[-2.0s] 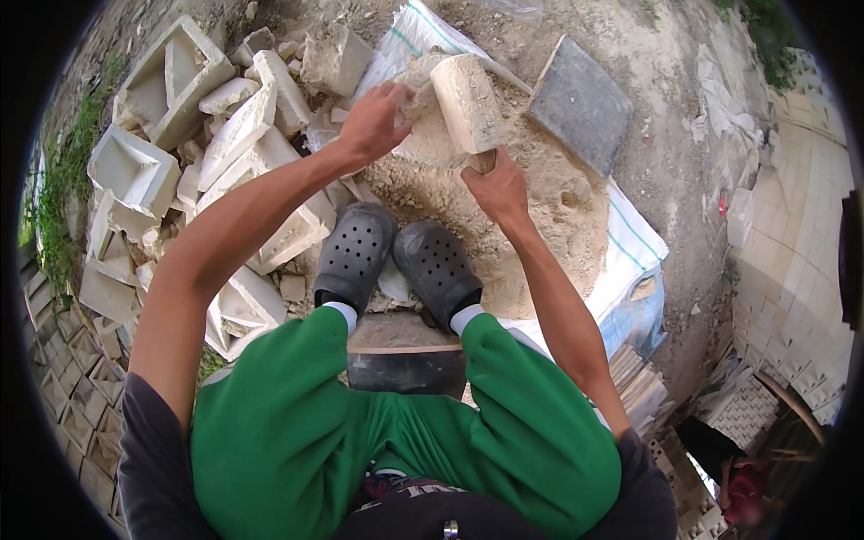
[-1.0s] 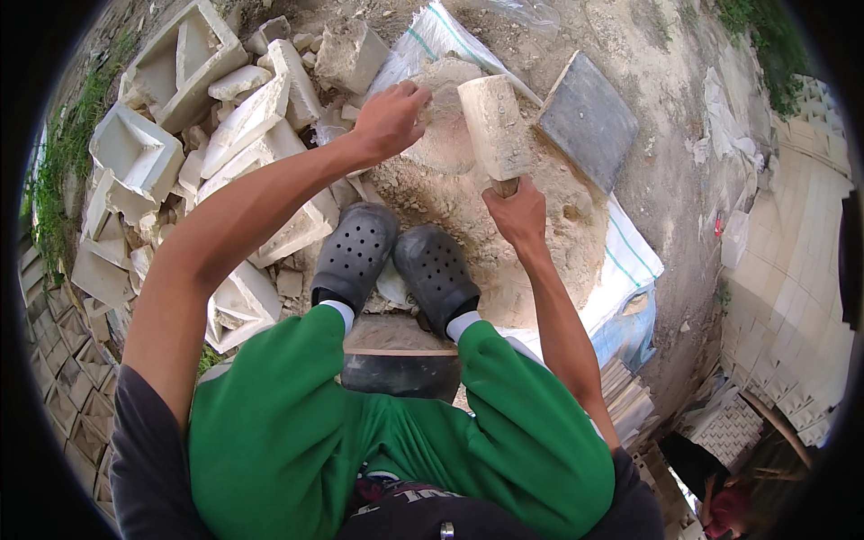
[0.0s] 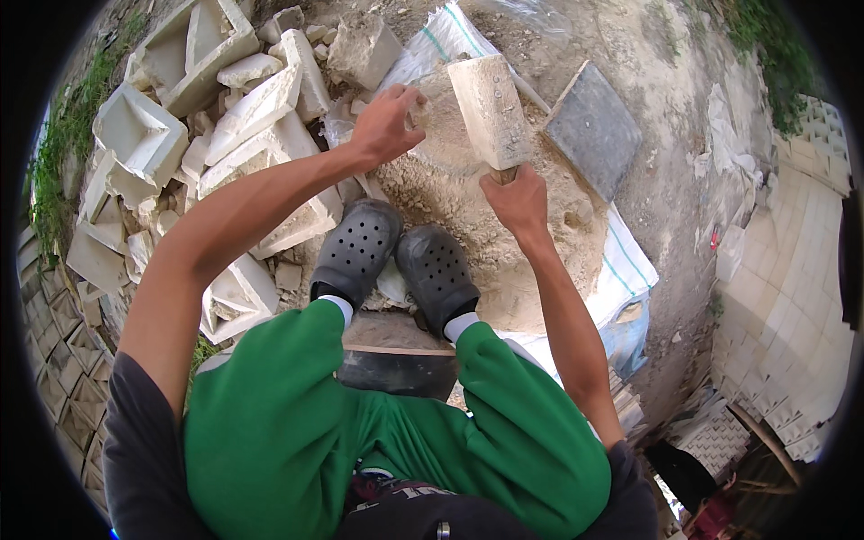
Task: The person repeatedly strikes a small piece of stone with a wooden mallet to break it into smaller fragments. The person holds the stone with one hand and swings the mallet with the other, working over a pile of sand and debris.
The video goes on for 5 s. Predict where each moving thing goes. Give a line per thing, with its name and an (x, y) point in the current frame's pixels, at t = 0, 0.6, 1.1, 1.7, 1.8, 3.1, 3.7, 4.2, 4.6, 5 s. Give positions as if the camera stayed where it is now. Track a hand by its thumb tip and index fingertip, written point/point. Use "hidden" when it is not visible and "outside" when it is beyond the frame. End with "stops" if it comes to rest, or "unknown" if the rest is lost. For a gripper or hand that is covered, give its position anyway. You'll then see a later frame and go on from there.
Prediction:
wooden mallet: (490, 116) (475, 120) (467, 118) (465, 115) (477, 109) (495, 114) (489, 108) (491, 106) (479, 113) (464, 109)
right hand: (485, 177)/(502, 169) (472, 176)/(494, 162) (466, 176)/(489, 163) (465, 178)/(489, 166) (474, 172)/(497, 161) (489, 174)/(507, 168) (490, 174)/(507, 165) (487, 175)/(504, 166) (480, 179)/(495, 170) (472, 179)/(486, 167)

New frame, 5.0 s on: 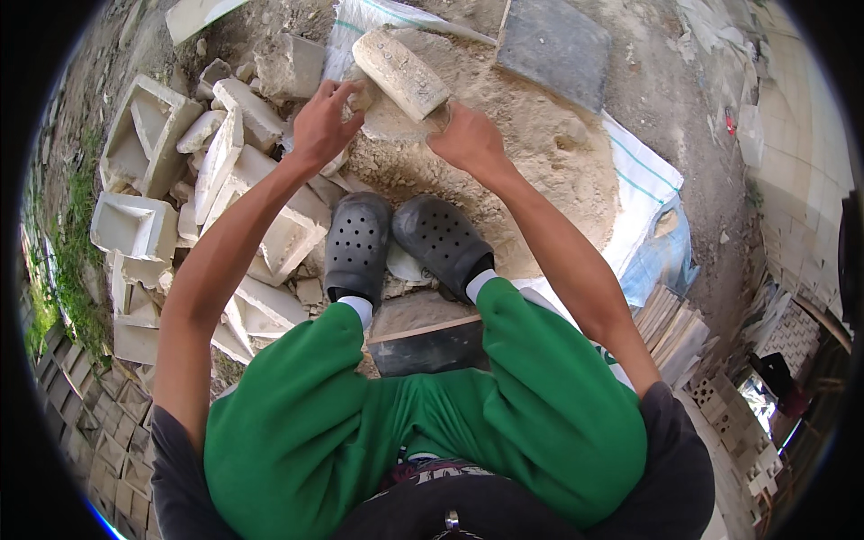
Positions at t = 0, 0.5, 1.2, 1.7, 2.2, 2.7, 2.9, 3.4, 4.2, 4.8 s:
wooden mallet: (404, 77) (415, 76) (472, 89) (467, 87) (462, 100) (465, 98) (464, 99) (453, 90) (439, 92) (447, 84)
small pale stone piece: (359, 100) (357, 100) (387, 91) (391, 84) (388, 103) (395, 98) (391, 101) (407, 91) (393, 90) (400, 86)
left hand: (359, 114)/(360, 89) (359, 111)/(356, 85) (391, 104)/(387, 72) (391, 102)/(388, 76) (391, 112)/(376, 89) (404, 106)/(398, 85) (402, 112)/(390, 93) (410, 105)/(399, 94) (402, 95)/(389, 83) (401, 98)/(391, 87)
right hand: (439, 139)/(452, 122) (444, 138)/(459, 125) (472, 155)/(484, 146) (468, 156)/(480, 144) (464, 162)/(478, 154) (466, 162)/(481, 156) (467, 162)/(482, 158) (452, 150)/(469, 140) (441, 151)/(457, 132) (447, 146)/(463, 135)

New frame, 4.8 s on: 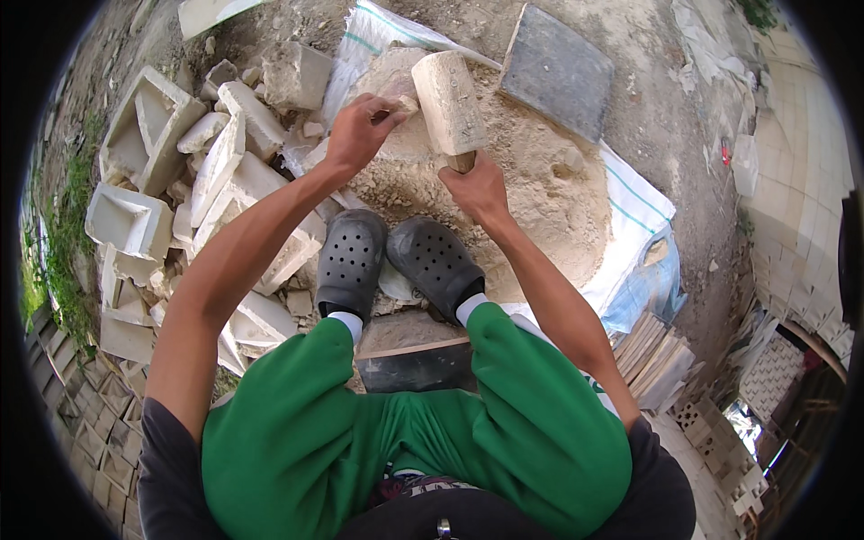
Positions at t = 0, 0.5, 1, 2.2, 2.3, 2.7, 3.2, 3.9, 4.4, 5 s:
wooden mallet: (450, 107) (442, 104) (437, 94) (444, 95) (453, 81) (433, 86) (446, 88) (460, 104) (482, 104) (470, 101)
right hand: (445, 169)/(462, 158) (433, 164)/(449, 152) (438, 149)/(446, 140) (440, 159)/(457, 143) (446, 150)/(462, 138) (432, 152)/(448, 135) (436, 152)/(450, 137) (443, 165)/(449, 163) (463, 164)/(462, 165) (456, 164)/(465, 154)

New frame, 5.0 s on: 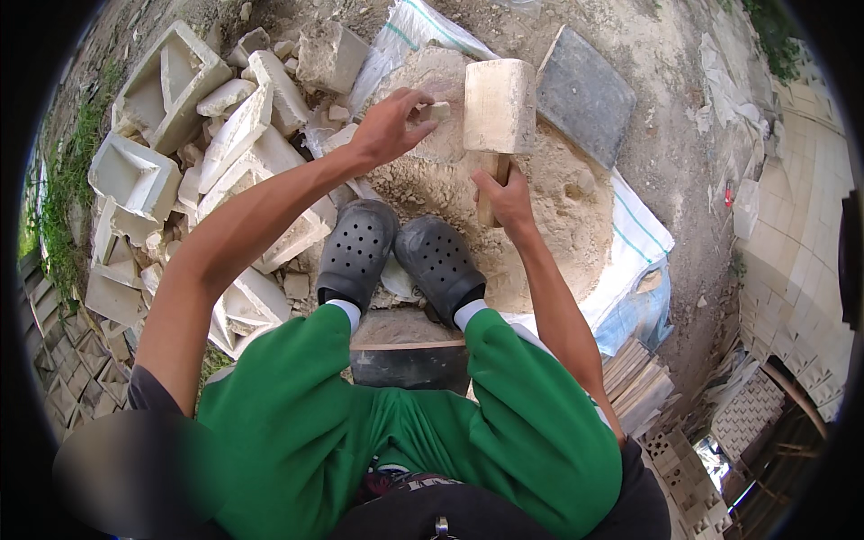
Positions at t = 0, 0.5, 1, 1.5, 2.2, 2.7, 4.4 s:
wooden mallet: (498, 111) (490, 109) (513, 103) (549, 90) (539, 103) (487, 129) (510, 118)
right hand: (475, 169)/(485, 161) (461, 166)/(476, 173) (473, 165)/(481, 172) (494, 155)/(491, 162) (479, 160)/(483, 164) (461, 190)/(467, 195) (478, 176)/(480, 177)

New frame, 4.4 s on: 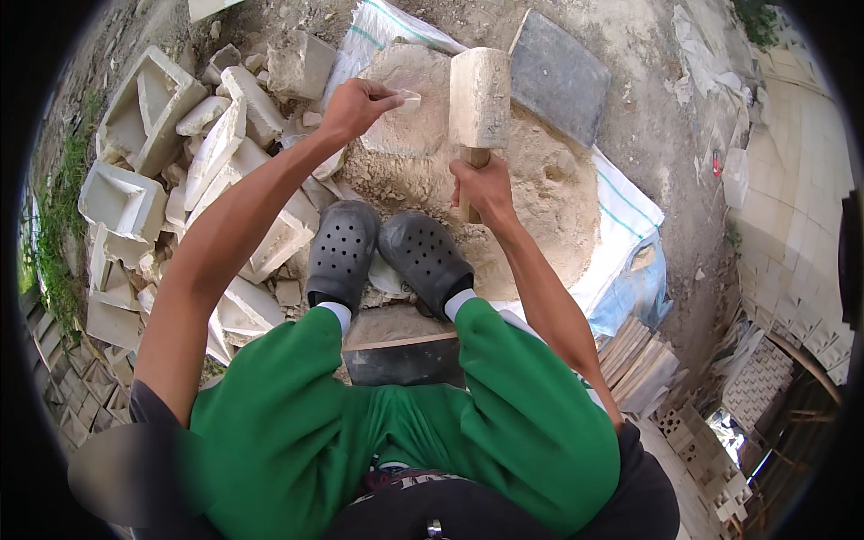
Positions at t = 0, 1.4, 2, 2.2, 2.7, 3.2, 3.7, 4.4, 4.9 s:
wooden mallet: (479, 103) (455, 104) (450, 107) (449, 108) (451, 99) (446, 104) (465, 106) (479, 112) (450, 111)
small pale stone piece: (408, 99) (354, 98) (334, 107) (331, 103) stops
handful of small stone fragments: hidden hidden hidden hidden hidden hidden (406, 190) (410, 96) (406, 104)
left hand: (401, 103)/(391, 100) (355, 115)/(352, 85) (349, 161)/(345, 128) (336, 159)/(342, 131) (382, 180)/(398, 173) (395, 198)/(410, 194) (393, 196)/(393, 196) (409, 106)/(407, 96) (408, 111)/(405, 92)
right hand: (452, 164)/(455, 165) (442, 166)/(451, 165) (434, 168)/(441, 169) (435, 168)/(443, 166) (448, 163)/(455, 159) (446, 164)/(453, 160) (453, 168)/(462, 167) (460, 172)/(468, 174) (438, 170)/(446, 170)

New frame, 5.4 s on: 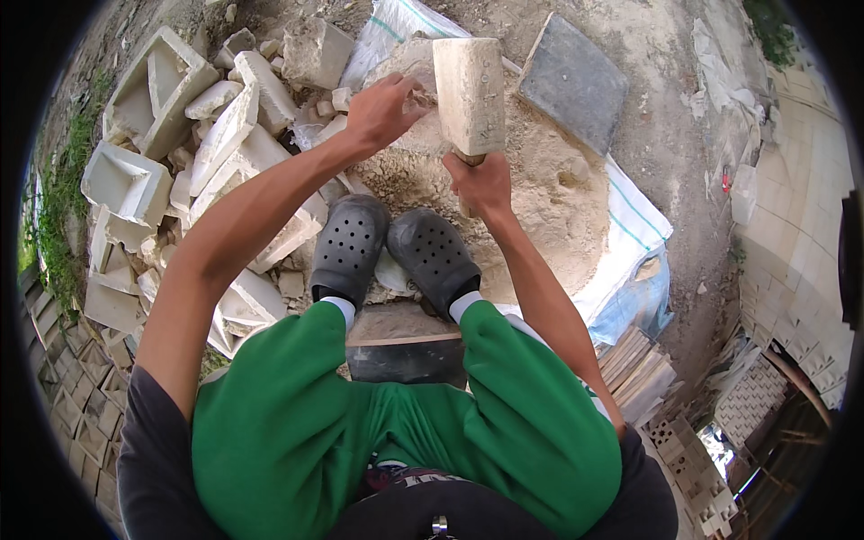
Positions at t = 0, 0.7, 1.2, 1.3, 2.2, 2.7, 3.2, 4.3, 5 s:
wooden mallet: (470, 100) (486, 106) (487, 111) (478, 104) (466, 97) (481, 93) (480, 89) (456, 100) (460, 88)
left hand: (425, 109)/(418, 89) (422, 88)/(425, 86) (374, 12)/outside (409, 57)/(408, 45) (422, 111)/(417, 93) (426, 111)/(422, 97) (423, 108)/(418, 98) stops
right hand: (448, 158)/(456, 155) (460, 161)/(466, 166) (463, 166)/(469, 170) (458, 162)/(464, 169) (447, 153)/(460, 149) (456, 152)/(465, 154) (459, 151)/(470, 154) (447, 156)/(457, 158) (451, 151)/(459, 156)

